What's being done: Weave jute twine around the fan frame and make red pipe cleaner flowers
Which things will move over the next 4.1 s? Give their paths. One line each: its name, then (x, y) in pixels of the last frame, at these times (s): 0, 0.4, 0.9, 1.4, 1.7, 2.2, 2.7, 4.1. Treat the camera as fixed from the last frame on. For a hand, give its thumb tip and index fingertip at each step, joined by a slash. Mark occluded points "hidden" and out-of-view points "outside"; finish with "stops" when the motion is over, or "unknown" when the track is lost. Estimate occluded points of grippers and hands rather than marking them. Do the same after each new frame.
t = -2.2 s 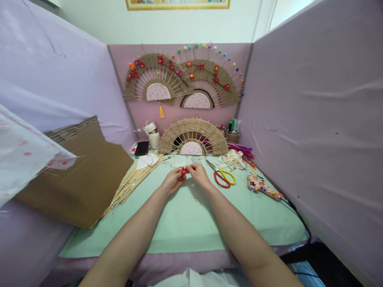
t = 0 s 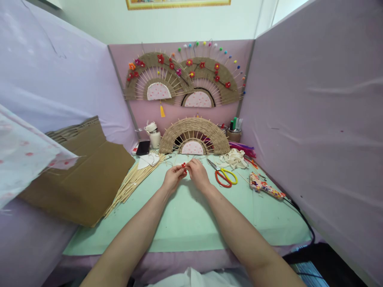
left hand: (186, 167)/(184, 167) (180, 164)/(177, 163) (184, 167)/(182, 166) (185, 168)/(183, 167) (180, 165)/(179, 164) (181, 166)/(183, 164) (185, 168)/(183, 167) (186, 172)/(187, 172)

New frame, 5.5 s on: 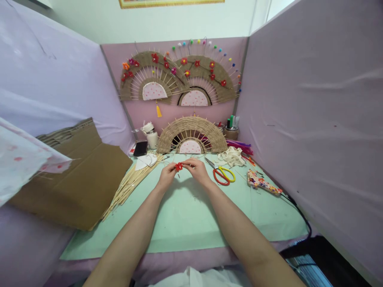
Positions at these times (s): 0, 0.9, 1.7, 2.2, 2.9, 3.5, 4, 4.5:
left hand: (180, 167)/(181, 169) (182, 170)/(183, 172) (181, 167)/(182, 169) (184, 171)/(184, 172) (179, 165)/(179, 164) (179, 165)/(180, 165) (179, 166)/(178, 165) (178, 165)/(175, 165)
right hand: (183, 165)/(181, 165) (184, 168)/(181, 168) (183, 168)/(183, 168) (185, 172)/(187, 172) (178, 169)/(179, 170) (180, 168)/(181, 169) (180, 170)/(181, 171) (182, 166)/(182, 167)

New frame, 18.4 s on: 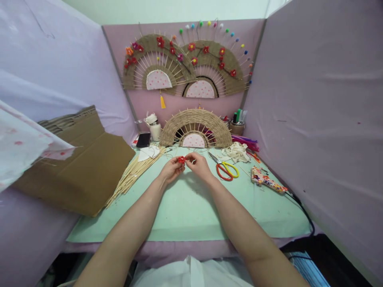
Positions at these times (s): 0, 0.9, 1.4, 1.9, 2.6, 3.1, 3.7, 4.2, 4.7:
red pipe cleaner flower: (181, 160) (181, 161) (180, 163) (185, 159) (175, 160) (170, 162) stops
left hand: (184, 162)/(182, 158) (184, 163)/(182, 159) (183, 164)/(182, 160) (182, 161)/(182, 155) (173, 159)/(174, 158) (165, 159)/(168, 158) (161, 153)/(163, 150) (163, 153)/(165, 150) (164, 154)/(167, 151)
right hand: (187, 161)/(185, 159) (187, 163)/(184, 157) (189, 162)/(184, 158) (190, 158)/(188, 160) (191, 157)/(189, 159) (198, 145)/(197, 144) (262, 132)/(258, 129) (253, 142)/(253, 141) (253, 140)/(253, 139)

